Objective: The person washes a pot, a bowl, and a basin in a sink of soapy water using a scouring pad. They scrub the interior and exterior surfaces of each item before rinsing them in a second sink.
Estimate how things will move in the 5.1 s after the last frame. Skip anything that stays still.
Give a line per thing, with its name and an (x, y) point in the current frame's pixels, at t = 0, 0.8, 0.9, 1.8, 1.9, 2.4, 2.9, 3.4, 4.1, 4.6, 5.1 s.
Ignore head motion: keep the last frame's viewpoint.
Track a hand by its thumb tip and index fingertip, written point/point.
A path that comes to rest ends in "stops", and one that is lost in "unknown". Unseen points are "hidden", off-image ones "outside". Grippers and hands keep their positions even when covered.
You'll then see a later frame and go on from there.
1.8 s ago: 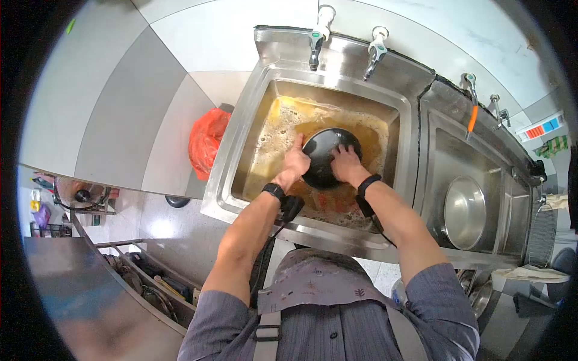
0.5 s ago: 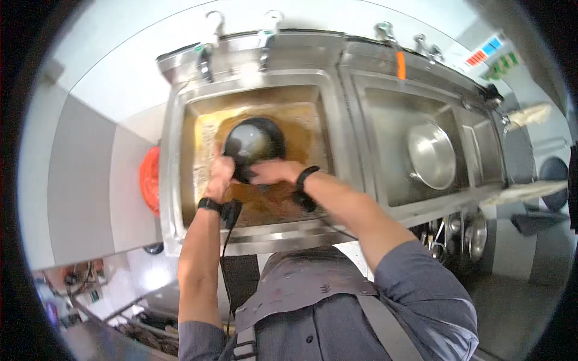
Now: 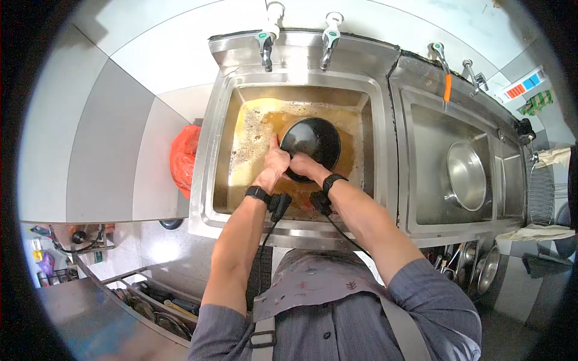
golden pot with black interior: (310, 149) (298, 140) (299, 152) (304, 149) (303, 148) (309, 156) (306, 151) (303, 139) (313, 149) (303, 139) (306, 149)
grey scouring pad: (303, 157) (286, 167) (293, 171) (314, 158) (305, 164) (318, 145) (292, 172) (288, 164) (292, 163) (294, 163) (293, 168)
right hand: (292, 167)/(295, 166) (285, 176)/(288, 165) (300, 177)/(302, 169) (316, 177)/(315, 172) (312, 179)/(312, 176) (316, 165)/(315, 156) (299, 177)/(300, 170) (292, 178)/(292, 165) (288, 169)/(291, 162) (304, 178)/(303, 166) (302, 145)/(297, 138)

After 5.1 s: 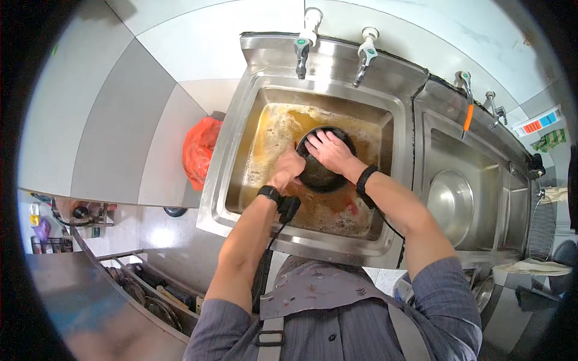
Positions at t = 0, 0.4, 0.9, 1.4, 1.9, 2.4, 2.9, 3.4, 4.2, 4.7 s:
golden pot with black interior: (325, 160) (330, 159) (323, 154) (318, 156) (314, 139) (305, 147) (312, 157) (305, 135) (320, 158) (313, 161)
grey scouring pad: (310, 177) (309, 180) (329, 154) (337, 151) (359, 161) (327, 142) (347, 159) (331, 151) (357, 162) (356, 173)
left hand: (297, 158)/(292, 139) (303, 159)/(297, 144) (297, 155)/(290, 137) (294, 148)/(280, 128) (319, 175)/(317, 171) (319, 143)/(308, 155) (282, 135)/(287, 143) (288, 134)/(300, 133) (315, 157)/(317, 154) (302, 191)/(302, 191)
right hand: (322, 156)/(317, 148) (317, 178)/(315, 172) (326, 170)/(325, 163) (343, 167)/(345, 159) (352, 169)/(358, 173) (328, 153)/(336, 135) (352, 146)/(348, 149) (325, 156)/(335, 152) (352, 167)/(362, 163) (355, 179)/(361, 178)

